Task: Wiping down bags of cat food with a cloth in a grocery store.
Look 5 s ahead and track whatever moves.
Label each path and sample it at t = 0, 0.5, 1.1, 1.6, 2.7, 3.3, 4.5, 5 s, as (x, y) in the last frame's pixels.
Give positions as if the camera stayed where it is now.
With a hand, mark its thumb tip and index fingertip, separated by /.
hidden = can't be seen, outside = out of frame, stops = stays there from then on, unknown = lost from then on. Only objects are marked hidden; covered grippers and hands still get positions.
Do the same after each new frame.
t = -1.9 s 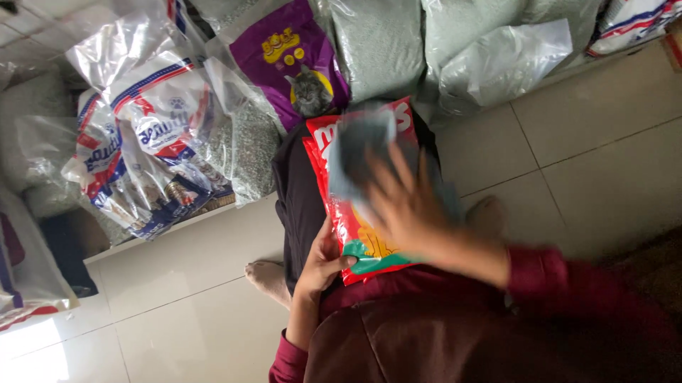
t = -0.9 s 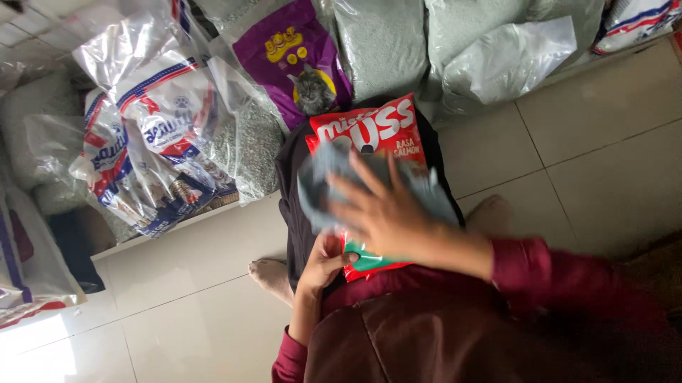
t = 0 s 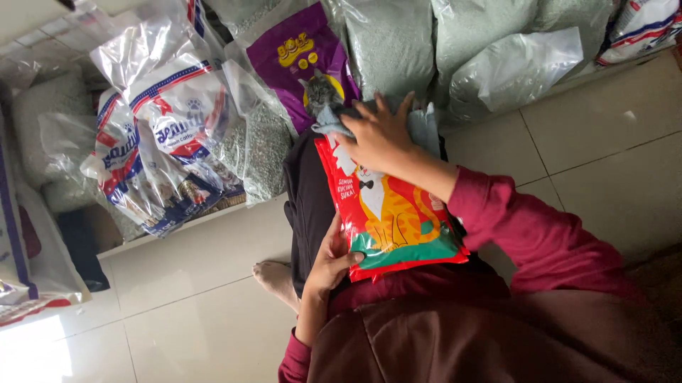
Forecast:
blue-grey cloth: (378, 121) (375, 156) (376, 208) (373, 192) (385, 109) (385, 166) (381, 229) (355, 171)
red Mister Puss cat food bag: (389, 200) (389, 192) (384, 186) (382, 187) (390, 196) (394, 203) (389, 191) (386, 195)
left hand: (366, 261)/(352, 204) (363, 259)/(352, 206) (355, 260)/(346, 216) (354, 260)/(345, 214) (364, 261)/(352, 205) (367, 269)/(355, 216) (358, 261)/(352, 228) (356, 265)/(346, 218)
right hand: (337, 146)/(342, 129) (359, 196)/(358, 173) (354, 251)/(344, 226) (356, 235)/(359, 216) (353, 135)/(362, 122) (372, 213)/(369, 188) (362, 277)/(348, 251) (342, 221)/(342, 200)

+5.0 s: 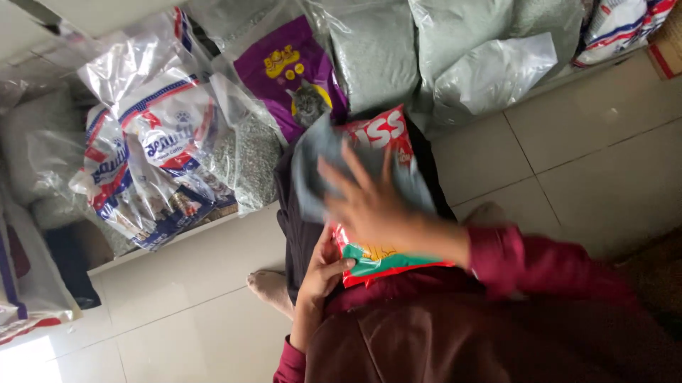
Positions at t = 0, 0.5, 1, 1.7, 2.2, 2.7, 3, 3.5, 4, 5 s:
blue-grey cloth: (346, 176) (378, 120) (365, 186) (452, 134) (395, 202) (390, 175) (381, 150) (383, 219) (383, 182) (391, 131)
red Mister Puss cat food bag: (378, 198) (385, 204) (380, 193) (404, 175) (398, 186) (395, 188) (391, 193) (390, 185) (388, 188) (392, 196)
left hand: (351, 268)/(339, 222) (362, 269)/(349, 214) (346, 245)/(335, 196) (405, 227)/(403, 200) (374, 247)/(345, 205) (367, 247)/(350, 215) (365, 245)/(352, 216) (355, 247)/(339, 217) (360, 246)/(348, 217) (365, 246)/(350, 217)
right hand: (335, 224)/(335, 204) (352, 153)/(356, 140) (397, 226)/(384, 205) (466, 152)/(446, 148) (382, 256)/(370, 227) (371, 222)/(375, 200) (369, 189)/(372, 168) (370, 266)/(365, 244) (369, 232)/(369, 210) (373, 171)/(372, 145)

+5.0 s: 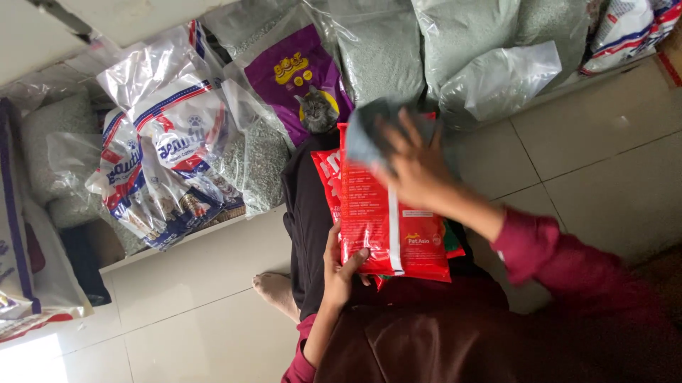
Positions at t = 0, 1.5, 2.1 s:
blue-grey cloth: (392, 136) (382, 158) (380, 153)
right hand: (374, 175)/(374, 150) (373, 196)/(369, 172) (378, 192)/(370, 167)

